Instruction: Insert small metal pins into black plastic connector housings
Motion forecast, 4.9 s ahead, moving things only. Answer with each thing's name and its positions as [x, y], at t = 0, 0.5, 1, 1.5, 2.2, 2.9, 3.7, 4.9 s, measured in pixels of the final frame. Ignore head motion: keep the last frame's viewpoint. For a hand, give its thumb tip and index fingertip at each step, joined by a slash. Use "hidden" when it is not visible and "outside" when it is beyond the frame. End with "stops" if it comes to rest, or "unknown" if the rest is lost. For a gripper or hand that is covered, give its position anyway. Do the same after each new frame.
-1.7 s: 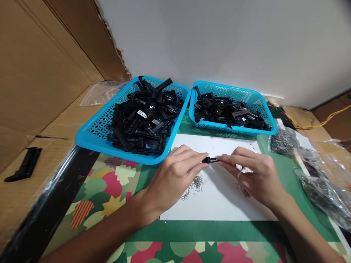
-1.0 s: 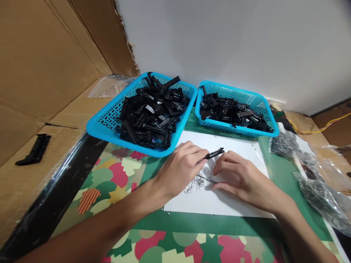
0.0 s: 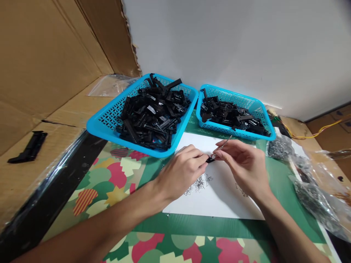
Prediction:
black plastic connector housing: [211, 159] [210, 159] [213, 146] [210, 149] [212, 140] [224, 160] [219, 153] [217, 164]
thin metal rod tool: [224, 144] [222, 149] hidden hidden hidden [253, 180] hidden hidden
left hand: [207, 164]/[210, 163] [207, 165]/[209, 164] [204, 156]/[208, 152] [207, 154]/[208, 149] [210, 155]/[209, 154] [224, 167]/[222, 179] [213, 164]/[220, 170] [214, 172]/[215, 177]
right hand: [217, 152]/[216, 147] [215, 157]/[213, 159] [230, 156]/[232, 158] [236, 155]/[230, 156] [235, 158]/[236, 157] [229, 172]/[228, 175] [223, 165]/[224, 167] [220, 160]/[225, 166]

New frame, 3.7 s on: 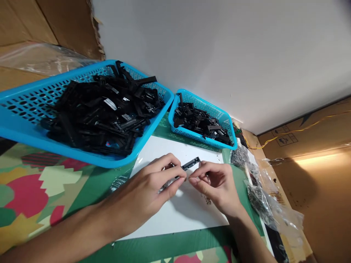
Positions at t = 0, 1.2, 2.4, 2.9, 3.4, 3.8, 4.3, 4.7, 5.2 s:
black plastic connector housing: [188, 166] [185, 176] [185, 176] [182, 174] [183, 168] hidden hidden hidden hidden
thin metal rod tool: hidden hidden hidden hidden hidden hidden hidden [186, 164] [195, 157]
left hand: [180, 178]/[187, 185] [181, 186]/[182, 192] [177, 187]/[183, 188] [165, 181]/[180, 186] [179, 177]/[191, 167] [144, 130]/[151, 135] [136, 136]/[131, 142] [134, 129]/[136, 125] [131, 123]/[135, 123]
right hand: [191, 179]/[191, 181] [189, 173]/[193, 178] [192, 161]/[198, 165] [189, 159]/[192, 166] [198, 165]/[190, 160] [224, 130]/[221, 132] [199, 161]/[196, 164] [191, 161]/[189, 164] [197, 160]/[196, 168]

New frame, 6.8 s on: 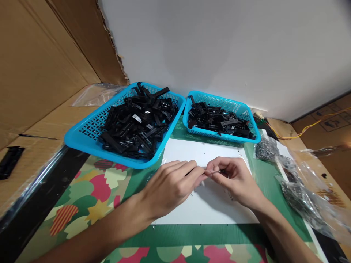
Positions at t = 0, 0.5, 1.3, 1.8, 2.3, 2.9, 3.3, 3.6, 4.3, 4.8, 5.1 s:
black plastic connector housing: [207, 172] [203, 162] [206, 166] [206, 166] [206, 167] [199, 167] [198, 168] [198, 168] [207, 160] [196, 150] [200, 157]
thin metal rod tool: [217, 172] [216, 181] [215, 199] [219, 186] [218, 170] [217, 155] [214, 156] [212, 160] hidden hidden hidden
left hand: [204, 176]/[201, 178] [193, 168]/[206, 150] [190, 172]/[202, 169] [193, 173]/[205, 168] [198, 174]/[204, 168] [196, 171]/[197, 170] [196, 172]/[194, 176] [195, 173]/[194, 176] [200, 164]/[202, 158] [199, 162]/[201, 159] [204, 170]/[203, 170]
right hand: [206, 174]/[205, 176] [214, 164]/[213, 166] [211, 183]/[203, 181] [209, 178]/[204, 177] [215, 170]/[207, 172] [208, 159]/[209, 161] [203, 162]/[204, 163] [202, 166]/[202, 168] [239, 166]/[238, 167] [238, 163]/[236, 166] [239, 162]/[236, 166]

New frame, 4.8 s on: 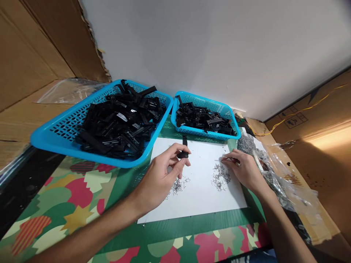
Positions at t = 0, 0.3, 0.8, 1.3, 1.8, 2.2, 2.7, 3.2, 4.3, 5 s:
black plastic connector housing: [184, 148] [188, 154] [189, 155] [190, 158] [191, 158] [190, 156] [188, 161] [188, 164] stops
thin metal rod tool: hidden hidden hidden hidden hidden [200, 163] [206, 159] [202, 160] hidden [201, 156]
left hand: [188, 159]/[189, 156] [192, 166]/[191, 166] [193, 169]/[191, 169] [194, 167]/[196, 175] [192, 171]/[193, 180] [192, 167]/[193, 176] [185, 168]/[189, 164] [188, 170]/[186, 172] [187, 172]/[184, 178] [188, 172]/[185, 174]
right hand: [223, 159]/[221, 162] [224, 158]/[221, 162] [219, 160]/[219, 164] [194, 175]/[196, 165] [191, 176]/[196, 168] [193, 170]/[193, 169] [201, 161]/[201, 164] [198, 162]/[198, 165] [197, 165]/[198, 168] [201, 151]/[199, 155]

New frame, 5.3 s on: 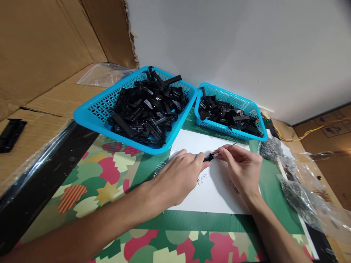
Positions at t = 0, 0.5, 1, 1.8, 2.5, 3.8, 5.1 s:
black plastic connector housing: [209, 157] [209, 156] [216, 152] hidden hidden hidden hidden
black plastic connector housing: hidden hidden hidden hidden hidden [204, 133] [213, 154]
thin metal rod tool: [227, 148] [226, 146] [228, 159] [218, 167] [210, 173] [215, 177] [230, 165]
left hand: [206, 166]/[203, 168] [198, 167]/[199, 171] [211, 145]/[211, 158] [166, 125]/[160, 126] [167, 123]/[162, 124] [208, 129]/[200, 124] [216, 164]/[217, 165]
right hand: [220, 148]/[218, 152] [218, 148]/[213, 156] [227, 151]/[221, 150] [220, 166]/[217, 168] [212, 173]/[210, 177] [212, 181]/[212, 180] [226, 170]/[225, 174]

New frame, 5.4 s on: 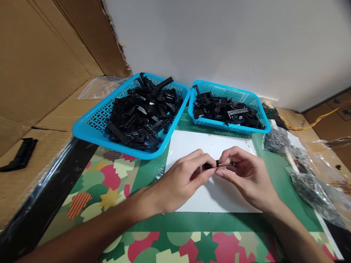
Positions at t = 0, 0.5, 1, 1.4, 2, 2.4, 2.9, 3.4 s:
black plastic connector housing: [212, 164] [213, 157] [211, 150] [217, 156] [217, 157] [219, 159] [220, 165] [211, 156]
thin metal rod tool: [226, 165] [221, 164] [225, 180] [225, 175] [216, 180] [216, 182] [222, 178] hidden
left hand: [216, 172]/[217, 176] [214, 162]/[213, 167] [213, 162]/[217, 158] [215, 167]/[212, 164] [216, 170]/[213, 157] [218, 170]/[210, 166] [213, 159]/[209, 165] [205, 161]/[208, 157]
right hand: [214, 175]/[221, 165] [218, 168]/[214, 166] [226, 170]/[222, 172] [229, 169]/[222, 166] [226, 180]/[216, 172] [225, 174]/[214, 173] [228, 166]/[216, 167] [227, 157]/[215, 152]

